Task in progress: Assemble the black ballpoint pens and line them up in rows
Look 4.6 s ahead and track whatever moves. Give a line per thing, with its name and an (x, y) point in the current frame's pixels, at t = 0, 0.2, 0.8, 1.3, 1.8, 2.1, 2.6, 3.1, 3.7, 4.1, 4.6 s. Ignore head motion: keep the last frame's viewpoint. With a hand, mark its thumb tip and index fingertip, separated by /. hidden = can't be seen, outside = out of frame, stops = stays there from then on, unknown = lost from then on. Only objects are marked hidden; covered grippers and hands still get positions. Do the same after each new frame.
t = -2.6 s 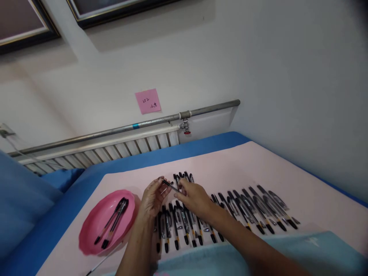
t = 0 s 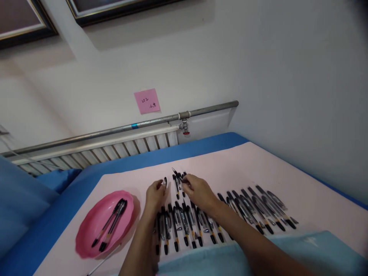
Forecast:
black ballpoint pen: (181, 179) (176, 191) (171, 190) (144, 185) (125, 203) hidden hidden hidden hidden hidden hidden
black pen cap: (165, 182) (156, 178) (161, 180) (141, 170) hidden hidden hidden hidden hidden hidden hidden
clear pen barrel with black grip: hidden hidden hidden hidden hidden hidden hidden (187, 172) (192, 170) (181, 182) (174, 190)
thin black ink refill: hidden hidden hidden hidden hidden hidden hidden hidden (175, 183) (164, 174) (155, 170)
left hand: (166, 184)/(164, 181) (158, 181)/(158, 178) (164, 182)/(163, 178) (143, 175)/(141, 171) (124, 204)/(123, 210) (152, 189)/(153, 187) (175, 190)/(172, 191) (182, 185)/(181, 188) (175, 190)/(174, 191) (162, 182)/(163, 180) (161, 176)/(159, 173)
right hand: (185, 184)/(182, 184) (182, 193)/(178, 195) (181, 195)/(179, 197) (176, 189)/(175, 188) (181, 186)/(179, 188) (187, 180)/(185, 183) (189, 180)/(186, 181) (185, 179)/(184, 180) (189, 174)/(191, 179) (183, 186)/(182, 189) (179, 197)/(177, 198)

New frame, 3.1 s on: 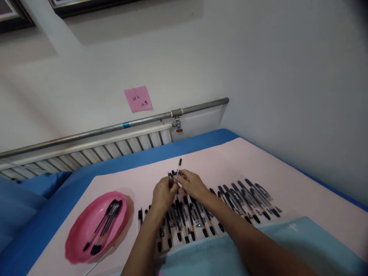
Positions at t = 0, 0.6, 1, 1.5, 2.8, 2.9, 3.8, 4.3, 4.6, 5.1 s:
clear pen barrel with black grip: (179, 169) (184, 167) (174, 180) (167, 188) stops
thin black ink refill: hidden (168, 181) (157, 173) (147, 169) stops
left hand: (174, 182)/(174, 185) (168, 188)/(167, 189) (155, 180)/(156, 179) (153, 174)/(151, 172) stops
right hand: (177, 176)/(176, 178) (181, 172)/(183, 177) (175, 184)/(175, 186) (171, 195)/(170, 196) (171, 194)/(171, 197) (171, 194)/(171, 198) (171, 195)/(170, 199) (172, 193)/(173, 196) stops

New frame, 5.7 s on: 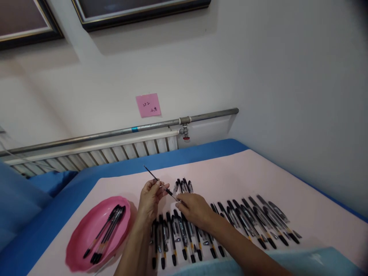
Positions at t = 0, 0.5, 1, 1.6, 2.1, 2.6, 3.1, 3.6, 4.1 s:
clear pen barrel with black grip: (174, 196) (179, 188) (190, 184) (188, 184) (182, 191) (177, 194) (176, 193) (176, 193) (172, 192)
thin black ink refill: (154, 176) (169, 173) hidden hidden hidden hidden hidden hidden hidden
left hand: (161, 180)/(157, 180) (165, 182)/(167, 180) (178, 195)/(182, 195) (177, 194)/(178, 196) (166, 186)/(167, 186) (164, 181)/(162, 179) (167, 182)/(165, 180) (165, 182)/(165, 182) (159, 181)/(159, 180)
right hand: (178, 203)/(180, 206) (180, 194)/(179, 196) (187, 186)/(187, 191) (187, 186)/(186, 191) (183, 195)/(184, 198) (180, 201)/(179, 202) (179, 200)/(179, 198) (178, 198)/(179, 202) (178, 199)/(177, 194)

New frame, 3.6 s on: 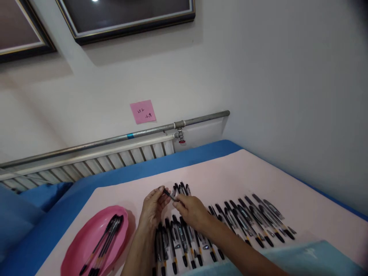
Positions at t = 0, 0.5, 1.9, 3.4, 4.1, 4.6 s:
black pen cap: hidden hidden (174, 190) (153, 188) (165, 188) hidden
left hand: (162, 188)/(162, 187) (156, 187)/(156, 186) (159, 188)/(159, 187) (153, 187)/(152, 185) (167, 189)/(166, 189) unknown
right hand: (176, 203)/(177, 206) (176, 204)/(175, 199) (177, 200)/(176, 201) (176, 203)/(170, 202) (177, 200)/(175, 200) (178, 195)/(177, 195)

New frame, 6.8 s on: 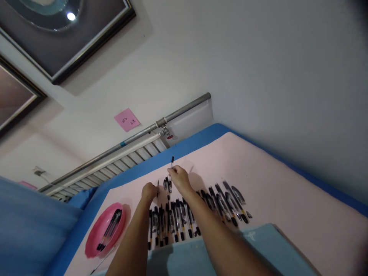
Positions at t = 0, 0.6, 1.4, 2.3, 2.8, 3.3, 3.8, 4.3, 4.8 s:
clear pen barrel with black grip: (171, 166) (153, 186) (152, 190) (162, 176) (155, 190) (153, 191) (147, 191) stops
thin black ink refill: (158, 188) (134, 177) (130, 179) hidden hidden hidden hidden hidden hidden
left hand: (159, 183)/(157, 185) (135, 178)/(135, 176) (133, 179)/(131, 177) (160, 185)/(160, 186) (143, 181)/(143, 179) (143, 185)/(142, 183) (136, 187)/(136, 186) (134, 189)/(134, 188) (135, 190)/(135, 189)
right hand: (170, 168)/(170, 173) (157, 191)/(155, 192) (155, 194)/(153, 194) (161, 179)/(160, 180) (157, 193)/(156, 193) (155, 193)/(154, 192) (149, 194)/(150, 192) (150, 193)/(149, 193) (149, 197)/(149, 195)

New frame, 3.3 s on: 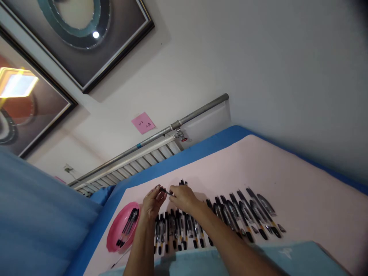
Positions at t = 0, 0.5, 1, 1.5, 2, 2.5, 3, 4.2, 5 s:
clear pen barrel with black grip: (170, 193) (164, 193) (162, 194) (163, 195) (165, 195) (190, 170) (181, 180) (122, 205) hidden
black pen cap: hidden hidden hidden hidden hidden hidden (167, 183) (125, 196) hidden
left hand: (159, 187)/(159, 185) (153, 188)/(153, 187) (151, 190)/(151, 189) (152, 191)/(152, 190) (156, 192)/(156, 191) unknown
right hand: (172, 196)/(170, 195) (166, 196)/(166, 195) (167, 196)/(165, 195) (166, 199)/(166, 198) (167, 197)/(167, 196) (191, 171)/(189, 171) (182, 180)/(180, 180) (175, 179)/(174, 183) (190, 169)/(188, 172)

